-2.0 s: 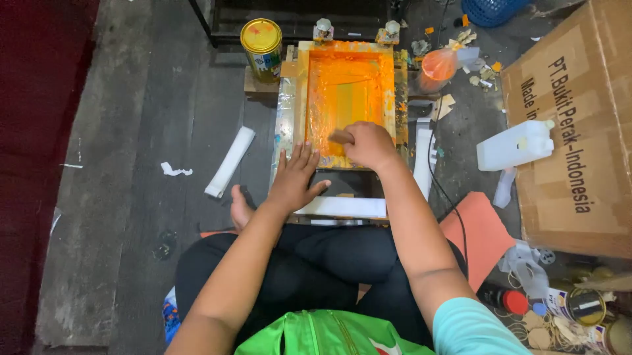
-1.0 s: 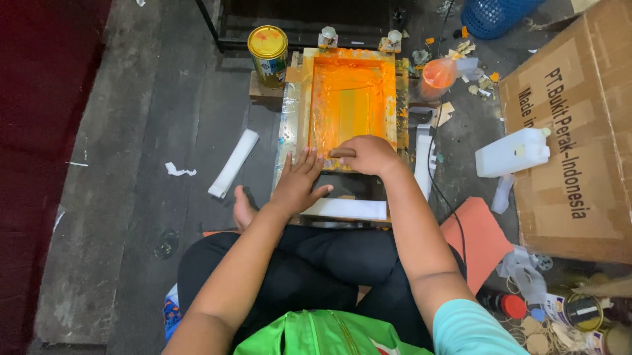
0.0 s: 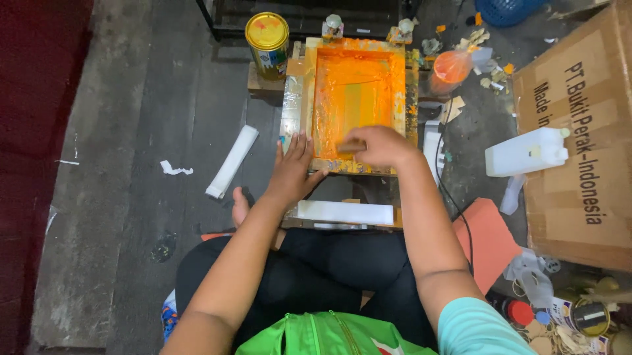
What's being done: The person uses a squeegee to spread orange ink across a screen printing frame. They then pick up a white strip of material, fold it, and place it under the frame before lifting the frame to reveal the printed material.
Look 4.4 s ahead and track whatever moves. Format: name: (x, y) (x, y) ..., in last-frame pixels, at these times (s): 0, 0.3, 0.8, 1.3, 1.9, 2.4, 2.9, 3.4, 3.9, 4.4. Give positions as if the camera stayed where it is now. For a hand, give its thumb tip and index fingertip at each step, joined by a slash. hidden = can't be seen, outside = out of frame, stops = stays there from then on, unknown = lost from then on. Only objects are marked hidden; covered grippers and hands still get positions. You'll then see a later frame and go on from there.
wooden squeegee: (355, 147) (355, 154) (357, 119) (350, 154) (358, 126) (355, 155) (359, 123) (355, 136) (355, 142) (357, 123)
left hand: (328, 171)/(312, 138) (329, 179)/(314, 145) (330, 172)/(314, 138) (329, 174)/(312, 140) (330, 174)/(312, 138) (329, 178)/(312, 142) (330, 175)/(313, 140) (328, 177)/(310, 141) (333, 186)/(319, 148) (329, 174)/(311, 139)
right hand: (355, 155)/(347, 142) (358, 160)/(347, 149) (362, 128)/(353, 110) (352, 162)/(342, 150) (358, 135)/(351, 115) (351, 163)/(348, 155) (365, 132)/(354, 113) (353, 145)/(349, 127) (351, 148)/(345, 140) (357, 134)/(354, 110)

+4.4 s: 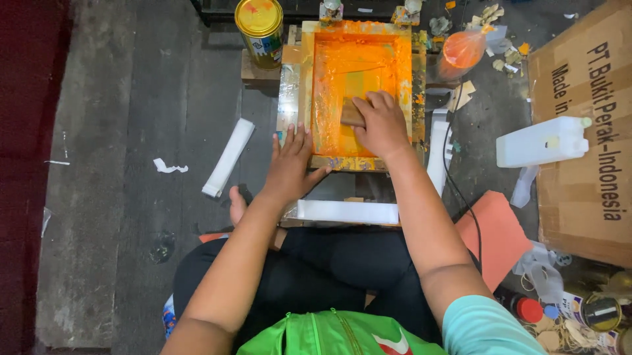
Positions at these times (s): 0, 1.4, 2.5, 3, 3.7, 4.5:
wooden squeegee: (359, 113) (360, 114) (357, 111) (354, 152) (352, 112) (358, 126)
left hand: (330, 169)/(310, 132) (329, 173)/(310, 134) (332, 171)/(310, 132) (329, 185)/(308, 145) (330, 170)/(310, 133) (326, 178)/(306, 141)
right hand: (359, 125)/(356, 100) (357, 125)/(353, 108) (359, 125)/(354, 102) (354, 160)/(351, 150) (355, 124)/(349, 100) (365, 135)/(356, 129)

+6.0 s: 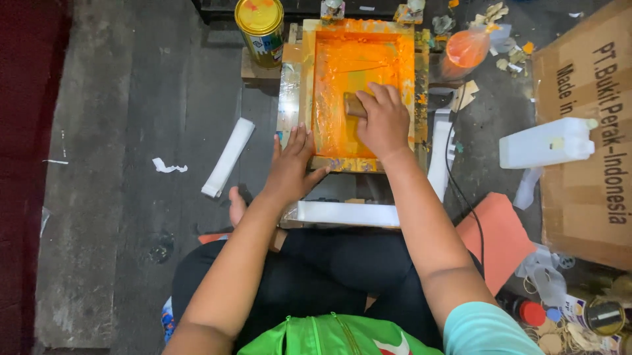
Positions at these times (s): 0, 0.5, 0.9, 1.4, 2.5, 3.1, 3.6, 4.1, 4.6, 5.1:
wooden squeegee: (362, 106) (355, 129) (363, 134) (366, 110) (360, 110) (357, 135) (358, 134) (361, 116) (357, 156) (357, 119)
left hand: (331, 169)/(312, 133) (328, 174)/(310, 136) (328, 181)/(310, 144) (331, 168)/(312, 132) (329, 171)/(310, 134) (326, 183)/(309, 144) (329, 183)/(310, 145) (329, 167)/(309, 129) (326, 189)/(308, 150) (330, 171)/(311, 133)
right hand: (366, 120)/(360, 96) (353, 139)/(349, 122) (367, 141)/(368, 142) (365, 117)/(357, 101) (368, 120)/(358, 105) (356, 145)/(347, 125) (361, 138)/(350, 130) (362, 126)/(354, 103) (352, 163)/(348, 155) (360, 130)/(351, 109)

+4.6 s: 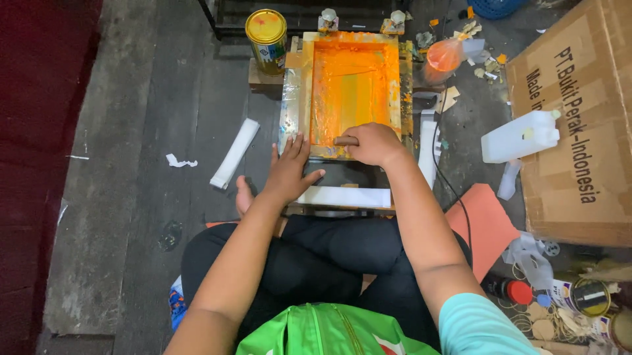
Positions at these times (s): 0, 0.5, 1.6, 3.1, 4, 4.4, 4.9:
wooden squeegee: (352, 141) (351, 109) (409, 140) (400, 137) (419, 114) stops
orange-inked screen printing frame: (350, 95) (350, 95) (350, 95) (350, 94) (357, 82) stops
left hand: (325, 172)/(308, 139) (327, 156)/(311, 124) (318, 184)/(304, 157) (293, 173)/(293, 154) (344, 176)/(347, 158) (348, 167)/(352, 149) (345, 168)/(348, 160)
right hand: (347, 147)/(343, 142) (354, 122)/(346, 104) (404, 157)/(398, 127) (371, 159)/(374, 129) (377, 137)/(387, 123) stops

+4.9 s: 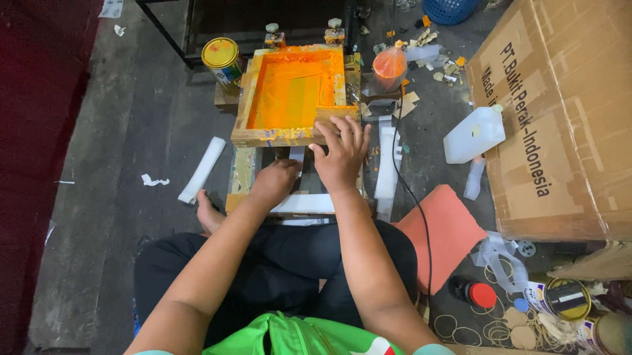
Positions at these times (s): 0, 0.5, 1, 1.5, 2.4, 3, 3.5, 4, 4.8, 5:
wooden squeegee: (337, 117) (337, 119) (335, 118) (331, 137) (327, 145) stops
translucent white strip: (296, 154) (297, 157) (291, 163) (271, 186) (285, 182) (301, 177) (272, 170) (249, 163) (236, 158) (232, 153)
left hand: (297, 175)/(300, 167) (290, 183)/(292, 177) (263, 188)/(266, 184) (229, 180)/(223, 177) (243, 170)/(241, 166) (259, 179)/(257, 174) (234, 168)/(230, 161) (210, 162)/(206, 156) (190, 156)/(192, 152) (197, 158)/(217, 146)
right hand: (313, 143)/(317, 126) (314, 146)/(318, 128) (315, 146)/(319, 127) (317, 163)/(316, 136) (250, 181)/(252, 151) (263, 173)/(260, 166) (267, 166)/(265, 157) (274, 163)/(271, 153) (283, 159)/(276, 151) (285, 157)/(279, 150)

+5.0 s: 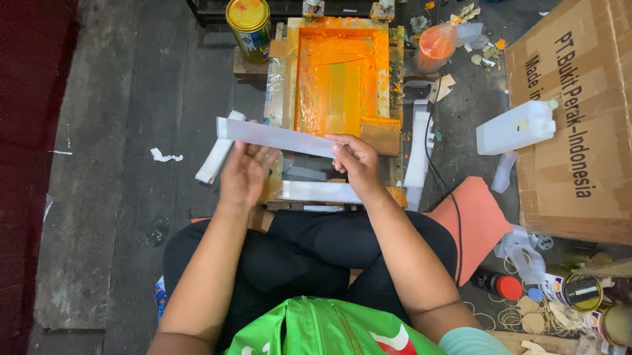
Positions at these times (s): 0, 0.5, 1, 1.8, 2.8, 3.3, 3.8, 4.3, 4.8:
translucent white strip: (278, 138) (262, 161) (282, 163) (289, 147) (304, 136) (306, 135) (311, 140) (316, 140) (335, 152)
left hand: (238, 142)/(254, 126) (294, 162)/(306, 145) (298, 162)/(310, 159) (276, 149)/(290, 152) (255, 146)/(252, 140) (257, 149)/(256, 139) (255, 152)/(258, 135) (264, 147)/(260, 136) (285, 153)/(281, 141)
right hand: (336, 146)/(327, 136) (317, 163)/(308, 150) (317, 163)/(307, 150) (345, 144)/(338, 136) (350, 140)/(344, 136) (360, 143)/(349, 134) (347, 139)/(350, 132) (351, 138)/(360, 117) (327, 154)/(327, 133)

